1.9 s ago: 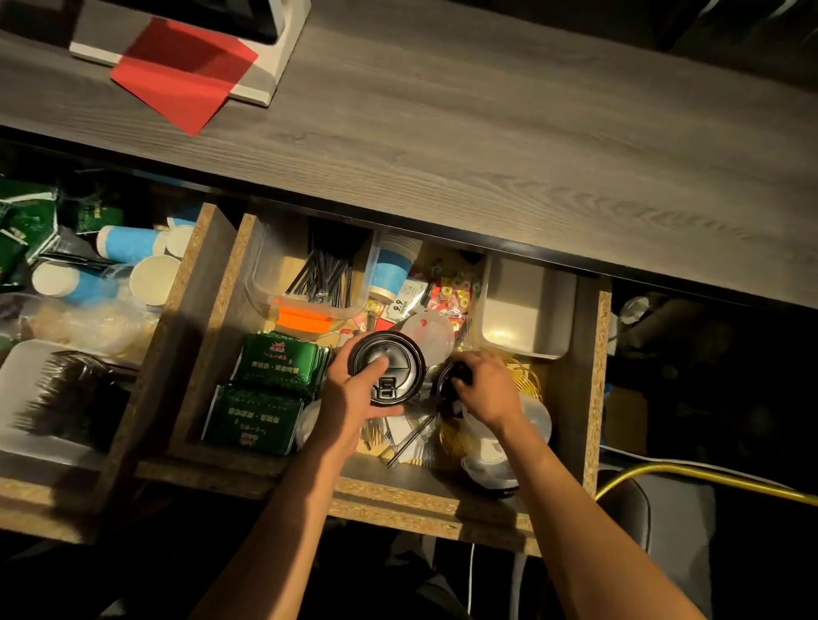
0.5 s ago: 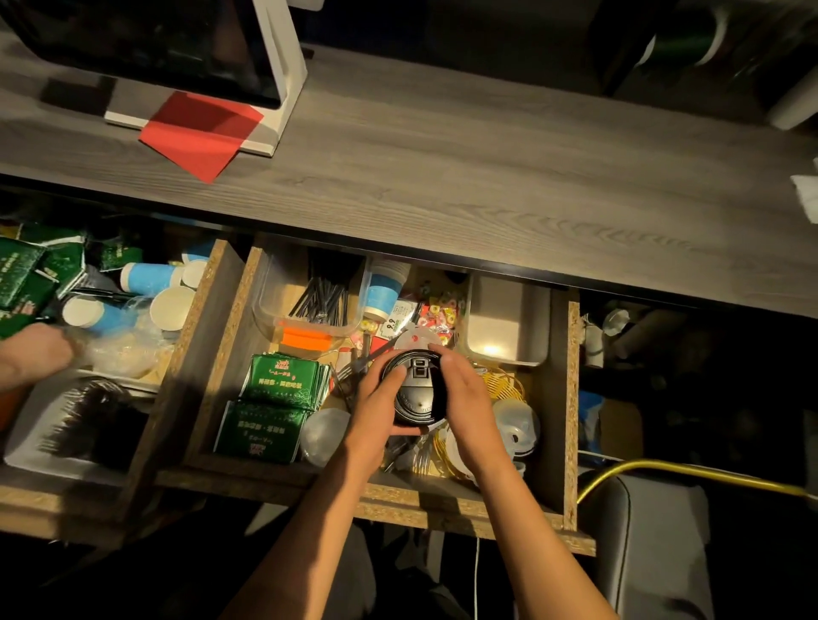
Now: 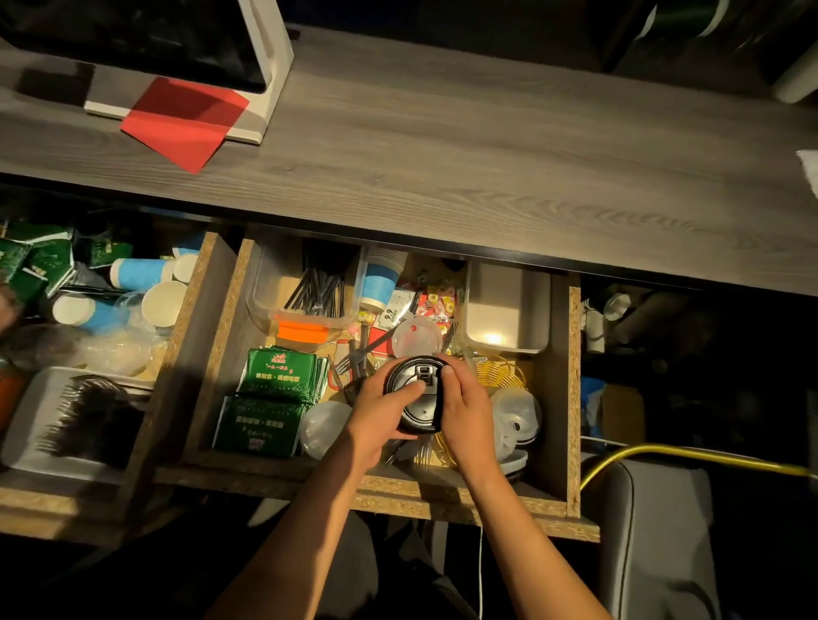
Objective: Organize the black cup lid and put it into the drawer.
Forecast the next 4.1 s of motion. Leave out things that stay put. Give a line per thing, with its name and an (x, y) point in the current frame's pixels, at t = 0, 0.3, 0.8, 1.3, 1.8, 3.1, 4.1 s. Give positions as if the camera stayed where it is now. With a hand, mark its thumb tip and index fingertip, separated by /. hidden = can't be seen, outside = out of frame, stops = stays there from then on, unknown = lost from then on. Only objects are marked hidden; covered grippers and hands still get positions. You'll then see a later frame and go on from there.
stack of black cup lids: (418, 392) (353, 376) (368, 378) (421, 407) (409, 411) (425, 379) (450, 378)
black cup lid: hidden hidden hidden (485, 476) (469, 423) (492, 342) (452, 376)
translucent white cup lid: (464, 435) (464, 435) (463, 424) (451, 348) stops
left hand: (422, 382)/(418, 359) (352, 372)/(338, 354) (366, 371)/(359, 356) (420, 397)/(413, 379) (411, 402)/(401, 387) (423, 366)/(410, 351) (426, 367)/(438, 342)
right hand: (447, 368)/(429, 353) (455, 363)/(448, 354) (477, 404)/(467, 387) (488, 440)/(519, 429) (468, 430)/(480, 402) (494, 369)/(500, 349) (483, 346)/(476, 331)

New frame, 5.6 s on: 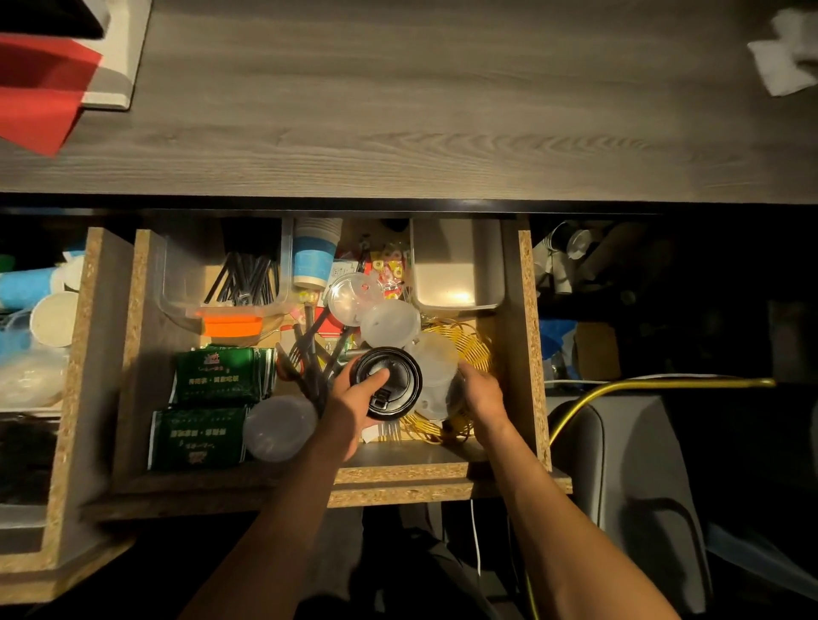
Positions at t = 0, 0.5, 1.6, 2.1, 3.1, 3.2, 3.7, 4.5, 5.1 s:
stack of black cup lids: (386, 382) (385, 368) (335, 344) (221, 315) (291, 367) (303, 374) (307, 368) (202, 371) (175, 377)
black cup lid: (456, 400) (472, 335) (333, 343) (211, 314) hidden hidden hidden hidden hidden
left hand: (388, 374)/(378, 357) (383, 359)/(372, 339) (296, 318)/(323, 304) (176, 306)/(181, 260) (276, 350)/(281, 319) (288, 354)/(293, 331) (284, 366)/(283, 343) (166, 368)/(168, 351) (119, 372)/(122, 351)
right hand: (458, 360)/(454, 373) (483, 343)/(474, 340) (344, 367)/(324, 351) (215, 284)/(224, 202) (281, 332)/(284, 327) (296, 342)/(297, 335) (301, 344)/(306, 339) (194, 357)/(218, 354) (195, 343)/(221, 338)

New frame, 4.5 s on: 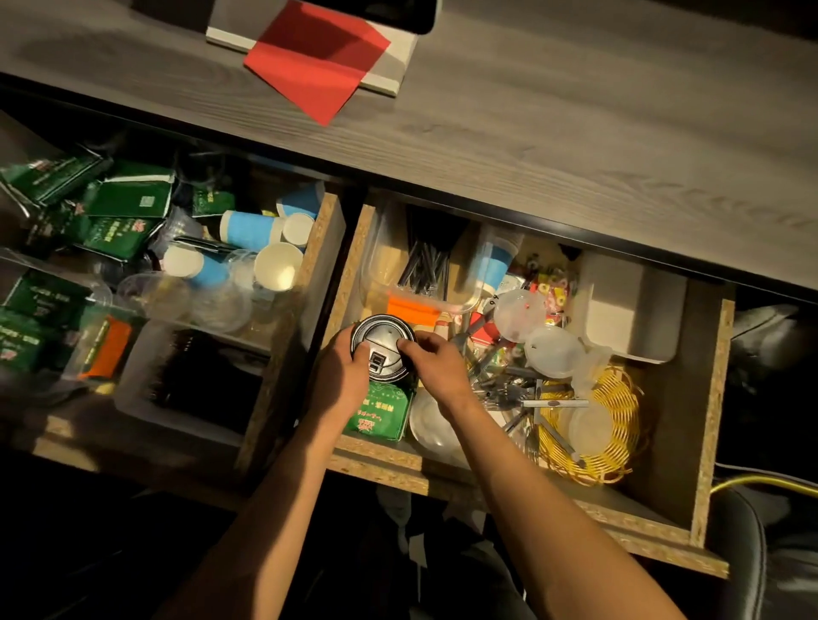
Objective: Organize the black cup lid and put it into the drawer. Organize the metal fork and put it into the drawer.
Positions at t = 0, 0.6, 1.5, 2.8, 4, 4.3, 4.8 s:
stack of black cup lids: (383, 348) (375, 349) (360, 349) stops
bunch of dark forks and other cutlery: hidden hidden (487, 388) (577, 366) (449, 354) (451, 350) (456, 350)
left hand: (367, 339)/(363, 322) (354, 337)/(350, 317) (484, 349)/(491, 350) (572, 390)/(586, 404) (467, 338)/(476, 362) (467, 341)/(473, 364) (473, 343)/(479, 366)
right hand: (394, 337)/(402, 336) (405, 326)/(411, 323) (500, 421)/(515, 369) (583, 354)/(571, 345) (521, 383)/(532, 385) (500, 373)/(548, 385) (536, 384)/(546, 382)

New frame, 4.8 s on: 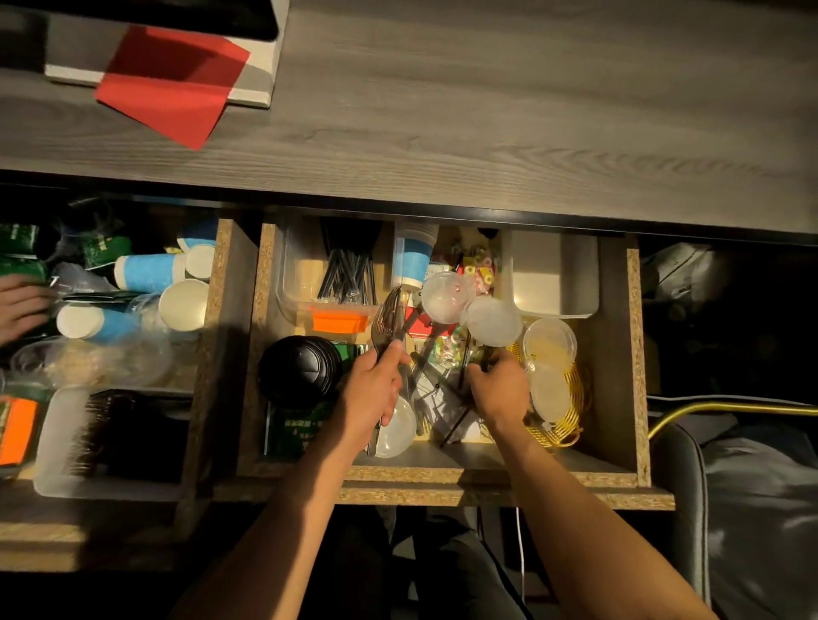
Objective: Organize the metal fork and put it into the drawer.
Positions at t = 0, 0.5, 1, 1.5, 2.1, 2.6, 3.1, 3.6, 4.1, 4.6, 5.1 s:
bunch of dark forks and other cutlery: (386, 352) (430, 331) (524, 352) (497, 336) (426, 336) (313, 351) (306, 340) (317, 347) (360, 354) (412, 364) (419, 365)
few dark knives: hidden hidden hidden hidden hidden hidden hidden (410, 360) (462, 337) (453, 334) (458, 357)
left hand: (396, 343)/(407, 363) (449, 337)/(462, 353) (550, 352)/(546, 389) (527, 373)/(523, 383) (450, 279)/(488, 359) (336, 330)/(337, 379) (328, 327)/(315, 354) (337, 334)/(325, 362) (384, 341)/(398, 348) (441, 361)/(451, 374) (447, 366)/(453, 376)
right hand: (476, 366)/(487, 361) (579, 300)/(565, 336) (599, 246)/(554, 241) (529, 278)/(486, 294) (511, 317)/(468, 329) (422, 360)/(421, 358) (376, 365)/(413, 336) (404, 347)/(403, 348) (456, 328)/(442, 337) (437, 331)/(426, 318) (455, 301)/(486, 276)

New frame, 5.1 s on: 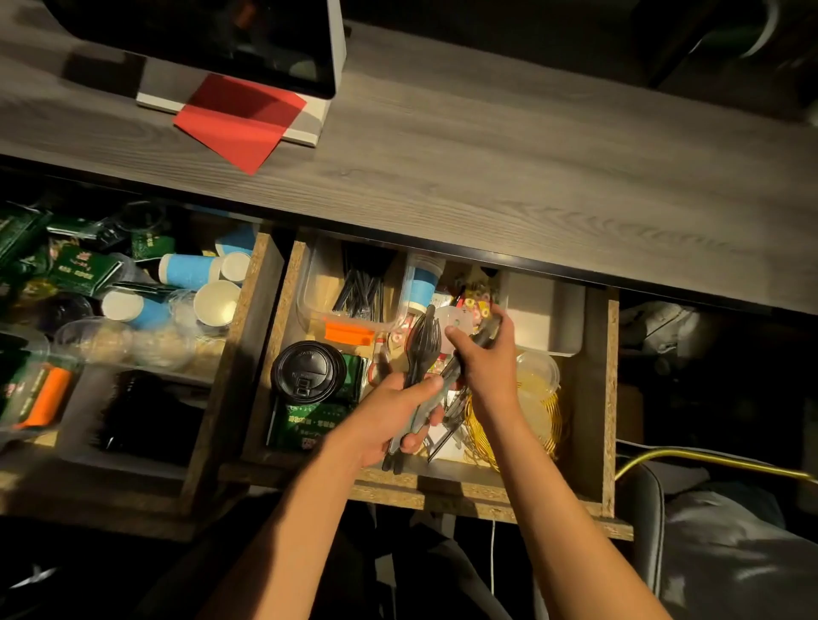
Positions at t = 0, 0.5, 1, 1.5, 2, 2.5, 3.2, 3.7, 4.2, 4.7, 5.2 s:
bunch of dark forks and other cutlery: (415, 377) (404, 380) (393, 351) (352, 348) (334, 356) (349, 359) (365, 354) (341, 349) (347, 351) (380, 353) (428, 333)
few dark knives: (450, 373) (434, 384) (422, 337) hidden hidden hidden hidden hidden hidden hidden hidden
smoky plastic knife: hidden hidden hidden hidden (387, 362) (449, 336) (398, 348) hidden hidden hidden hidden
pair of smoky plastic knives: hidden hidden hidden hidden hidden hidden hidden (384, 372) (395, 365) (467, 358) (527, 349)
left hand: (440, 378)/(444, 390) (426, 374)/(442, 391) (403, 327)/(423, 326) (368, 324)/(373, 345) (353, 343)/(347, 369) (373, 347)/(374, 357) (386, 347)/(390, 350) (360, 336)/(357, 349) (368, 340)/(366, 352) (399, 341)/(406, 349) (443, 305)/(440, 308)
right hand: (452, 325)/(482, 308) (457, 338)/(453, 343) (443, 348)/(442, 339) (420, 347)/(386, 347) (379, 343)/(389, 340) (459, 354)/(455, 347) (411, 312)/(416, 275) (376, 386)/(389, 383) (399, 371)/(398, 372) (474, 353)/(477, 353) (539, 346)/(537, 333)

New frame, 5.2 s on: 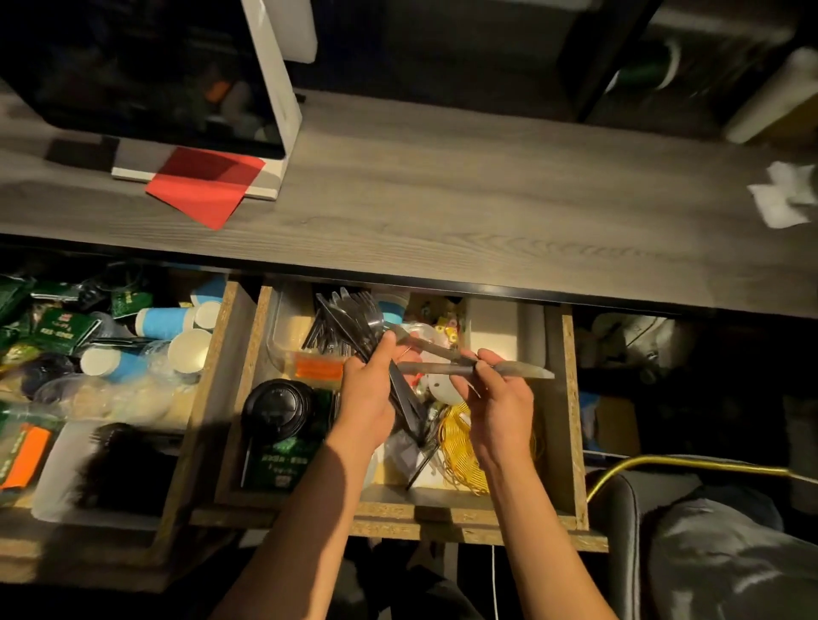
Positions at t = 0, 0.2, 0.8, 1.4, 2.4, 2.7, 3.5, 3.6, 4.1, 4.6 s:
bunch of dark forks and other cutlery: (381, 360) (374, 342) (432, 332) (408, 330) (421, 434) (436, 434) (349, 400) (346, 397) (344, 401) (358, 392)
pair of smoky plastic knives: (470, 367) (479, 366) (484, 322) hidden hidden hidden hidden hidden hidden hidden
smoky plastic knife: hidden hidden hidden hidden hidden hidden (422, 405) (420, 402) (420, 404) (392, 382)
left hand: (391, 334)/(392, 336) (393, 325)/(401, 323) (461, 308)/(446, 316) (440, 299)/(434, 285) (461, 447)/(447, 456) (466, 447)/(459, 447) (374, 401)/(364, 421) (370, 400)/(360, 421) (371, 403)/(365, 418) (382, 383)/(378, 390)
right hand: (482, 363)/(477, 351) (494, 359)/(488, 344) (484, 326)/(469, 316) (479, 345)/(438, 352) (433, 374)/(432, 364) (449, 372)/(452, 373) (409, 404)/(428, 412) (406, 401)/(431, 406) (418, 403)/(424, 419) (409, 410)/(400, 426)

